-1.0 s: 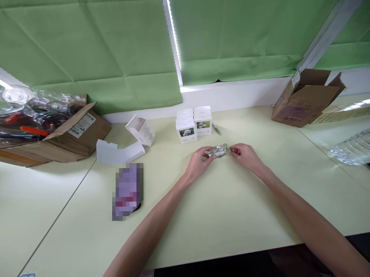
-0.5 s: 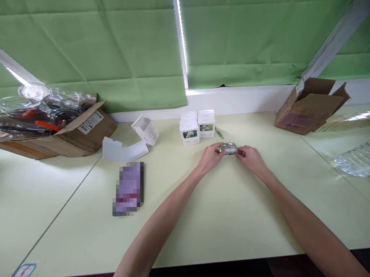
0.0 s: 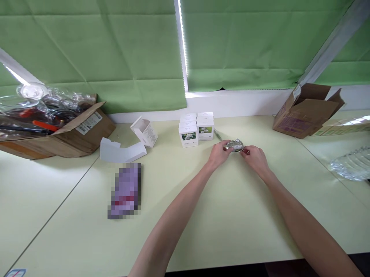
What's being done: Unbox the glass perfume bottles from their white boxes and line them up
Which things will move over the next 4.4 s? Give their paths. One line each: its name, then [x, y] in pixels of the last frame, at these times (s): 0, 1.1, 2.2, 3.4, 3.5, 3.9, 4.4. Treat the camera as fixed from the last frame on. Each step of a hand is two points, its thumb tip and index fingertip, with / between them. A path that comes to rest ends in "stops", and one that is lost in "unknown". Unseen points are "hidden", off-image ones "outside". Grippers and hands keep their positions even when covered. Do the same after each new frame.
round glass perfume bottle: [234, 145] [235, 146] [235, 146] [222, 141] [223, 140] [231, 135] [232, 125]
small silver bottle cap: [243, 151] hidden hidden [236, 144] [236, 144] [236, 143] [234, 134]
left hand: [233, 148]/[233, 142] [188, 136]/[175, 126] [187, 134]/[177, 130] [223, 144]/[222, 140] [224, 143]/[223, 139] [230, 137]/[230, 134] [232, 128]/[231, 124]
right hand: [242, 152]/[241, 156] [237, 158]/[242, 169] [243, 156]/[246, 143] [238, 150]/[238, 141] [237, 148]/[236, 141] [236, 145]/[237, 148] [234, 138]/[235, 140]

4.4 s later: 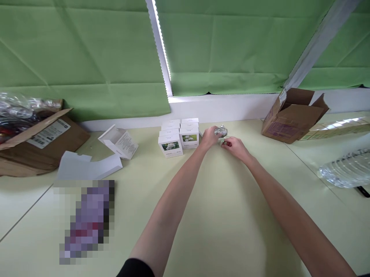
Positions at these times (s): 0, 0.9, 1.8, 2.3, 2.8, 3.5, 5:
white perfume box with green picture: [171, 147] [171, 147] [172, 148] [176, 160] [180, 182] [181, 184] [179, 185]
left hand: [220, 135]/[220, 131] [217, 143]/[217, 138] [168, 150]/[161, 136] [171, 169]/[169, 160] [176, 190]/[176, 182] [177, 193]/[177, 185] [175, 191]/[178, 180]
right hand: [222, 146]/[224, 148] [226, 141]/[223, 138] [205, 162]/[203, 161] [204, 165]/[200, 161] [190, 189]/[182, 183] [188, 191]/[183, 182] [185, 192]/[181, 187]

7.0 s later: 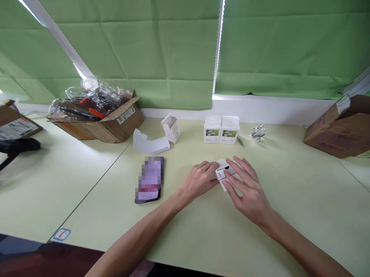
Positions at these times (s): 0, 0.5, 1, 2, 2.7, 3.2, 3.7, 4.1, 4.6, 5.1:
white perfume box with green picture: [224, 172] [224, 171] [225, 172] [222, 169] [221, 168] [219, 165] [225, 168] [225, 168] [222, 166] [221, 165]
small silver bottle cap: hidden hidden hidden [234, 178] [234, 178] [232, 176] [256, 170] [262, 168] stops
left hand: [218, 174]/[219, 168] [214, 174]/[219, 167] [218, 173]/[219, 167] [223, 178]/[226, 172] [221, 178]/[225, 170] [218, 173]/[223, 166] [217, 170]/[218, 165] [217, 170]/[218, 165] [222, 175]/[223, 168] [222, 176]/[222, 167]
right hand: [227, 182]/[221, 176] [217, 193]/[211, 185] [232, 176]/[229, 169] [229, 173]/[225, 172] [226, 172]/[222, 169] [229, 171]/[225, 174] [254, 168]/[254, 167] [256, 165]/[258, 165] [228, 174]/[226, 177] [228, 170]/[228, 180]

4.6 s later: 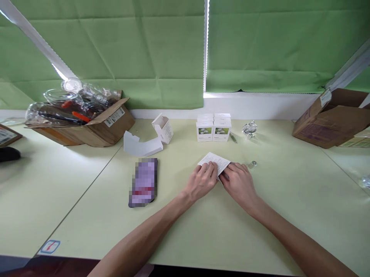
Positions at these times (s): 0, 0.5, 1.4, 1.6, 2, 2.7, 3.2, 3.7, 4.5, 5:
white perfume box with green picture: [215, 163] [214, 163] [208, 157] [210, 158] [203, 150] [196, 149] stops
round glass perfume bottle: hidden [225, 173] [223, 161] [236, 159] [243, 162] [242, 166] [224, 181] [225, 187] [222, 182] [224, 168]
left hand: [216, 172]/[216, 165] [216, 173]/[216, 164] [203, 163]/[206, 156] [200, 162]/[203, 154] [198, 156]/[195, 150] [205, 159]/[183, 137] [230, 187]/[229, 177] [234, 192]/[231, 189] [232, 185]/[227, 182] [235, 171]/[229, 166]
right hand: [222, 171]/[220, 174] [221, 167]/[221, 177] [233, 163]/[231, 167] [242, 157]/[242, 160] [247, 157]/[248, 160] [244, 161]/[246, 168] [227, 175]/[236, 185] [232, 175]/[231, 181] [252, 160]/[250, 161] [258, 162]/[256, 169]

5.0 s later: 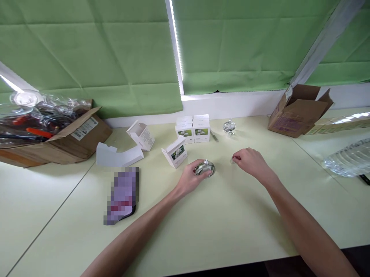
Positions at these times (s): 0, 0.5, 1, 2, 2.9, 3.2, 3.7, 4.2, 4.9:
white perfume box with green picture: [176, 154] [176, 154] [176, 154] [176, 154] [176, 154] [176, 154] [176, 152] [192, 164] [182, 160]
small silver bottle cap: [233, 160] [242, 146] [241, 141] [238, 141] [237, 142] [236, 142] [233, 144] stops
round glass perfume bottle: [204, 168] [229, 136] stops
white cardboard insert: hidden hidden hidden hidden hidden hidden hidden [201, 169] [201, 160]
left hand: [213, 170]/[210, 166] [233, 139]/[232, 134] unknown
right hand: [237, 159]/[236, 165] [244, 145]/[240, 147] [242, 142]/[239, 144] [239, 141]/[235, 141] [239, 144]/[236, 144] [238, 142]/[238, 140] [238, 141]/[236, 139] [209, 170]/[202, 169] [222, 162]/[214, 162]

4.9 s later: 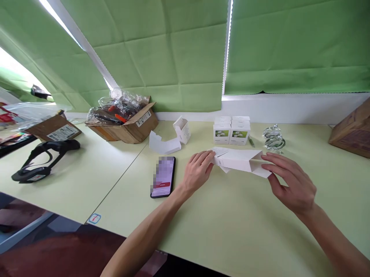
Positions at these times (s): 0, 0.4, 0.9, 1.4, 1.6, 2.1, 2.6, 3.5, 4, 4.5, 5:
white perfume box with green picture: [220, 158] [204, 143] [188, 132] [188, 132] [188, 131] [189, 120] stops
white cardboard insert: [243, 162] [253, 155] [246, 160] [247, 160] [246, 160] [243, 163] [240, 165] [232, 177] [237, 168] [229, 165] [222, 162]
open empty white perfume box: [182, 129] [182, 129] [182, 129] [182, 129] [180, 123] [183, 116] stops
left hand: [211, 162]/[216, 153] [200, 153]/[196, 145] [190, 138]/[185, 135] [189, 138]/[185, 138] [189, 136]/[186, 136] [192, 129]/[187, 128] [201, 123]/[191, 120] [232, 178]/[229, 167] [233, 187]/[227, 156] [212, 155]/[224, 156] [215, 160]/[216, 157]
right hand: [268, 169]/[260, 167] [279, 160]/[277, 159] [271, 163]/[270, 163] [271, 163]/[271, 163] [271, 163]/[271, 164] [267, 165]/[264, 165] [261, 166]/[259, 167] [249, 174]/[245, 172] [251, 166]/[248, 167] [247, 169]/[246, 170] [248, 170]/[243, 166]

